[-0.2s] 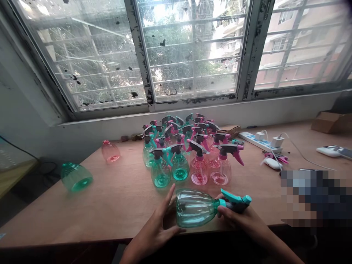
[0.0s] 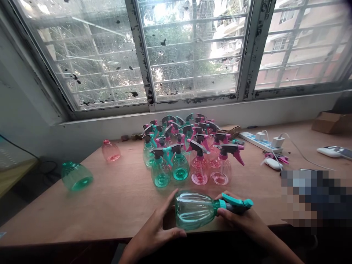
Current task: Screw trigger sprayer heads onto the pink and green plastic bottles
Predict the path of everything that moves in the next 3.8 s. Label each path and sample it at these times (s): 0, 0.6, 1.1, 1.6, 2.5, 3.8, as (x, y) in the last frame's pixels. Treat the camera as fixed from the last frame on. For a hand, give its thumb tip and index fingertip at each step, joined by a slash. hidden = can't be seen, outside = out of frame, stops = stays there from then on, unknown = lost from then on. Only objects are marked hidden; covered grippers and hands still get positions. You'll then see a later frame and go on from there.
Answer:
green translucent plastic bottle: (195, 210) (195, 207) (195, 207) (195, 206) (180, 178) (166, 189)
teal and black trigger sprayer head: (237, 205) (235, 201) (236, 199) (237, 201) (280, 226) (227, 170)
left hand: (183, 235)/(178, 189) (182, 228)/(176, 186) (184, 229)/(175, 186) (182, 220)/(178, 188) (158, 183)/(159, 177) (157, 218)/(147, 169)
right hand: (219, 208)/(217, 204) (219, 204)/(218, 207) (220, 197)/(222, 218) (220, 198)/(218, 219) (218, 194)/(220, 174) (206, 170)/(198, 181)

